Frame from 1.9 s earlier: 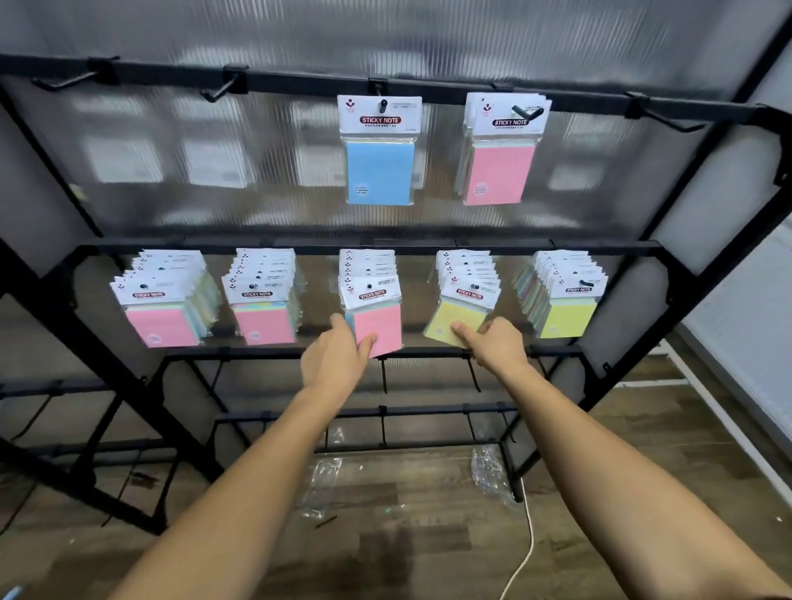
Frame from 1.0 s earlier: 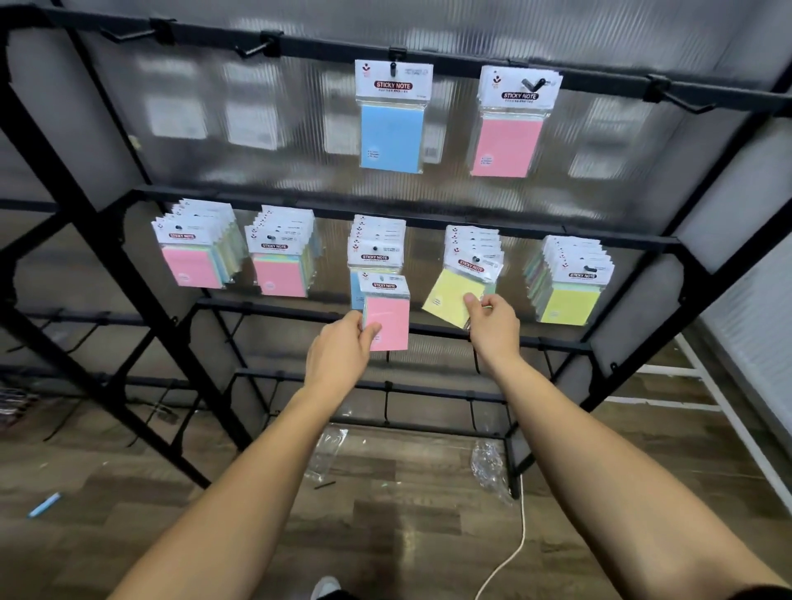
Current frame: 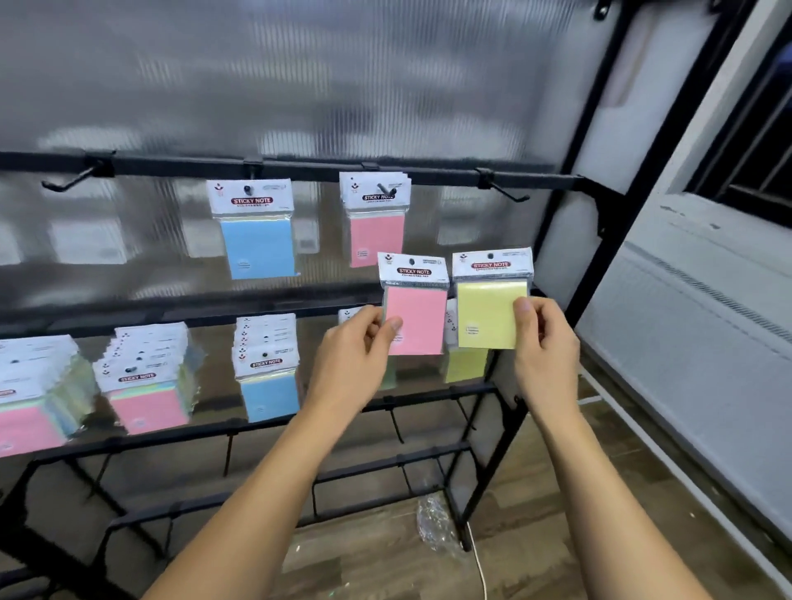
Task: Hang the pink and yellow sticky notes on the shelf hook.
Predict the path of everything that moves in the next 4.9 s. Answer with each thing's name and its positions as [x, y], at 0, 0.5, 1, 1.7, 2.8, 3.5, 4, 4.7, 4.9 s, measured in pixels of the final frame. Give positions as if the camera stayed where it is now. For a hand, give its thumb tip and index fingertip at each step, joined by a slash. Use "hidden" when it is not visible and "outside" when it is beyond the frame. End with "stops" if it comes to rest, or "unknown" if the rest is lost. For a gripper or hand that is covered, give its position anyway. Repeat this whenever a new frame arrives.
pink sticky note pack: [413, 304] [465, 283] [464, 295] [453, 290] [404, 243] [396, 237] [390, 235] [383, 226] [383, 226]
yellow sticky note pack: [491, 298] [533, 242] [530, 239] [499, 231] [506, 227] stops
left hand: [394, 318]/[382, 342] [451, 298]/[447, 312] [451, 311]/[448, 327] [439, 306]/[437, 319] [347, 314]/[340, 323] [350, 317]/[344, 326] [348, 310]/[342, 319] [362, 358]/[354, 367] [362, 372]/[355, 382]
right hand: [522, 303]/[510, 312] [561, 241]/[544, 253] [553, 241]/[535, 254] [500, 269]/[486, 291] [434, 241]/[423, 259] [424, 236]/[415, 254] [416, 225]/[406, 245] [410, 337]/[408, 354] [432, 353]/[438, 366]

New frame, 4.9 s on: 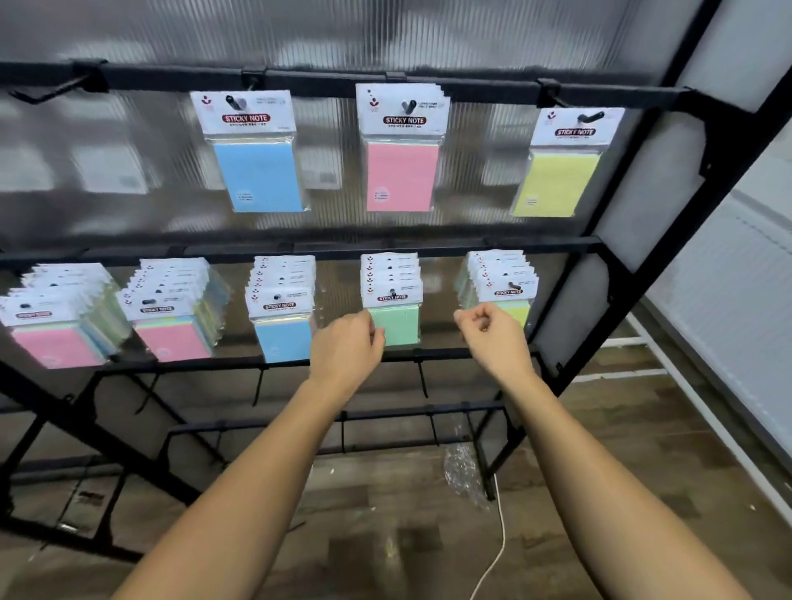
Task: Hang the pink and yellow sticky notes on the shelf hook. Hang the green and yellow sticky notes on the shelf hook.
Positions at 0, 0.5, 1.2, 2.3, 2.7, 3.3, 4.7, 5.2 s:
green sticky note pack: [394, 315] [388, 316] [394, 324] [449, 268] [450, 263] [448, 260] [302, 287] [183, 273]
yellow sticky note pack: [511, 303] [505, 311] [504, 322] [565, 203] [575, 174] [571, 175] [548, 199] [548, 199]
left hand: [378, 325]/[370, 335] [396, 324]/[362, 327] [401, 335]/[382, 346] [444, 279]/[443, 311] [447, 273]/[449, 304] [447, 270]/[446, 291] [271, 303]/[269, 332] [125, 283]/[121, 310]
right hand: [459, 311]/[465, 326] [495, 318]/[535, 316] [522, 326]/[527, 351] [614, 210]/[595, 243] [630, 178]/[603, 213] [612, 181]/[607, 216] [360, 277]/[349, 306] [170, 268]/[186, 293]

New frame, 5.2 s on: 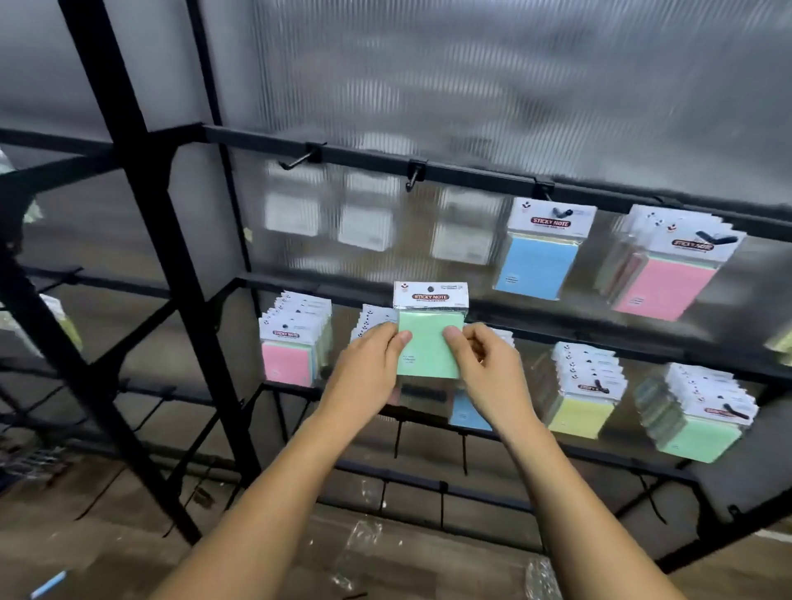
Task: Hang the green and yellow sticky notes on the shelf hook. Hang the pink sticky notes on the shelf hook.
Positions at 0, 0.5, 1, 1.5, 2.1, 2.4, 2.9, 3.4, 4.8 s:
green sticky note pack: [431, 330] [411, 303] [407, 255] [406, 230] stops
left hand: [403, 333]/[398, 356] [365, 322]/[366, 341] [367, 314]/[364, 322] [365, 308]/[363, 319] [361, 310]/[357, 321] [346, 330]/[341, 340] [296, 374]/[294, 381] [286, 371]/[260, 367] [291, 367]/[288, 385]
right hand: [448, 329]/[451, 353] [435, 301]/[439, 333] [434, 256]/[436, 288] [431, 231]/[431, 261] [429, 231]/[430, 265] [410, 278]/[406, 305] [382, 386]/[391, 393] [373, 386]/[396, 393] [386, 382]/[391, 408]

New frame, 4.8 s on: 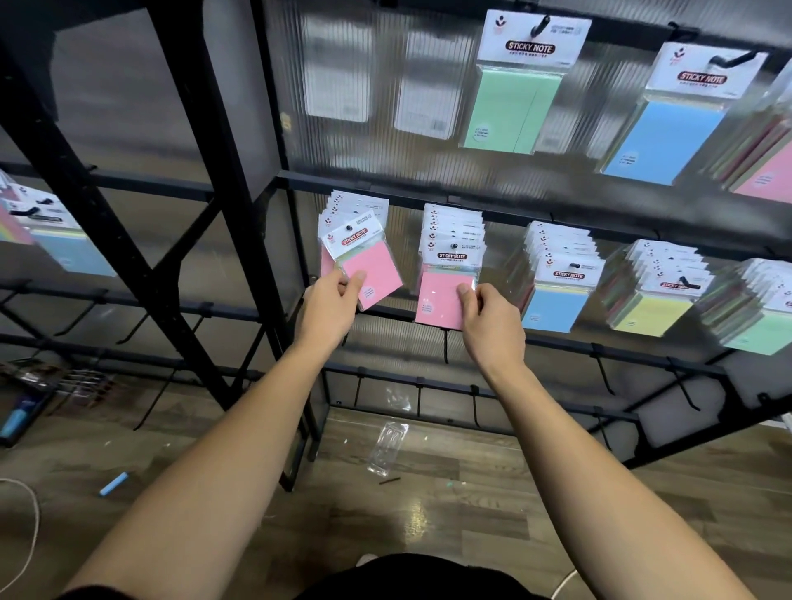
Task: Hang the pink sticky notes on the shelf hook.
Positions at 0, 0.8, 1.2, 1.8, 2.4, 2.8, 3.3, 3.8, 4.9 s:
pink sticky note pack: [448, 287] [588, 286] [761, 287] outside outside outside outside outside outside
pink sticky note pack: [365, 261] [512, 267] [697, 259] outside outside [778, 234] [757, 228] [767, 254] outside
left hand: [360, 272]/[358, 291] [479, 276]/[465, 305] [631, 265]/[625, 294] [717, 240]/[695, 272] [714, 245]/[708, 280] [717, 239]/[698, 270] [700, 234]/[690, 265] [722, 258]/[691, 288] [721, 242]/[691, 263]
right hand: [467, 284]/[469, 311] [616, 289]/[604, 318] outside/[772, 327] outside outside outside outside [777, 252]/[751, 282] outside

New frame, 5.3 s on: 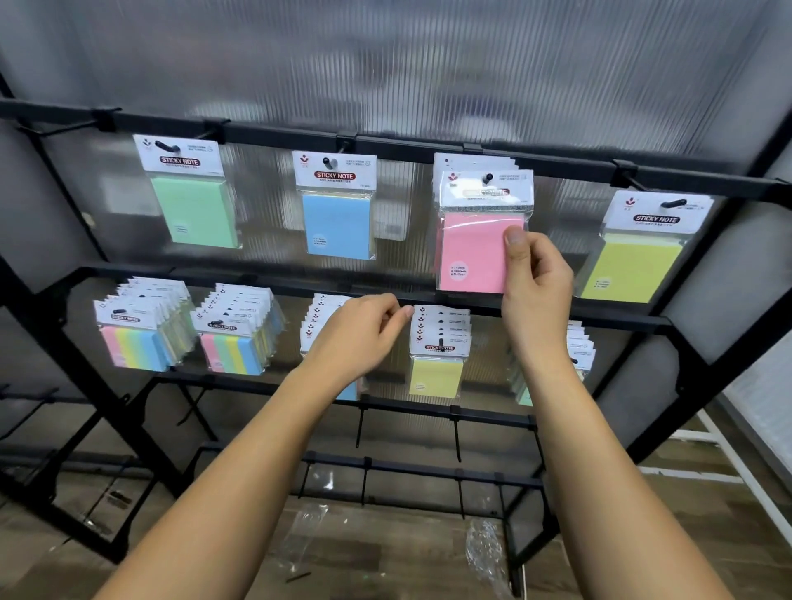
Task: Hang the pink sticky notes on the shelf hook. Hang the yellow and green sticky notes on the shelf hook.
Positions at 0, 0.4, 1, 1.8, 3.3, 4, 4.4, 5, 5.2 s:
yellow sticky note pack: [437, 369] [437, 369] [437, 369] [441, 368] [362, 401] [117, 350] [94, 312] [92, 285] [85, 284]
green sticky note pack: [525, 393] [525, 393] [525, 393] [565, 389] [447, 415] [94, 334] [31, 272] [64, 191] [74, 190]
left hand: [409, 307]/[394, 328] [415, 306]/[402, 319] [431, 368]/[418, 377] [437, 378]/[408, 372] [348, 404]/[339, 434] [103, 355]/[76, 391] [83, 312]/[52, 345] [85, 286]/[55, 311] [77, 284]/[51, 310]
right hand: [513, 232]/[496, 255] [502, 227]/[493, 260] [510, 347]/[509, 366] [549, 393]/[574, 405] [476, 398]/[484, 434] [213, 330]/[221, 362] [168, 277]/[184, 310] [171, 198]/[184, 235] [174, 198]/[180, 238]

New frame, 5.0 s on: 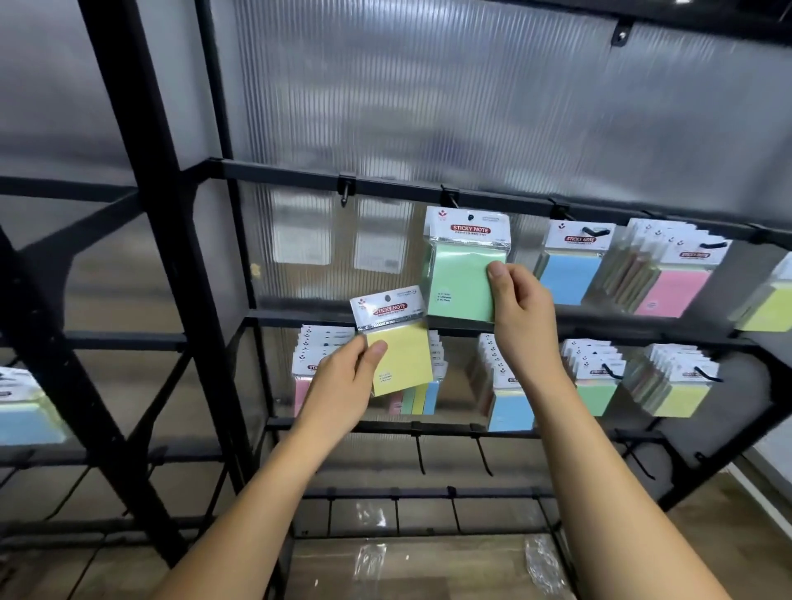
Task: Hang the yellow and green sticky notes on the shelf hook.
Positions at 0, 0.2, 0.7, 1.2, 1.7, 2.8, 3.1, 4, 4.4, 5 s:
yellow sticky note pack: [395, 341] [389, 340] [387, 342] [394, 350] [391, 353] [599, 397] [732, 400] outside outside [773, 289]
green sticky note pack: [467, 266] [463, 264] [461, 259] [467, 259] [461, 258] [449, 256] stops
left hand: [381, 342]/[375, 369] [375, 341]/[370, 368] [372, 342]/[369, 369] [379, 351]/[373, 379] [376, 353]/[376, 378] [589, 399]/[580, 427] [729, 402]/[710, 427] [750, 373]/[735, 378] [743, 369]/[732, 375] [725, 371]/[713, 378]
right hand: [494, 264]/[485, 294] [491, 263]/[483, 297] [482, 251]/[489, 286] [495, 262]/[496, 298] [486, 255]/[492, 293] [629, 393]/[617, 407] [763, 397]/[757, 423] outside outside outside/[784, 333]

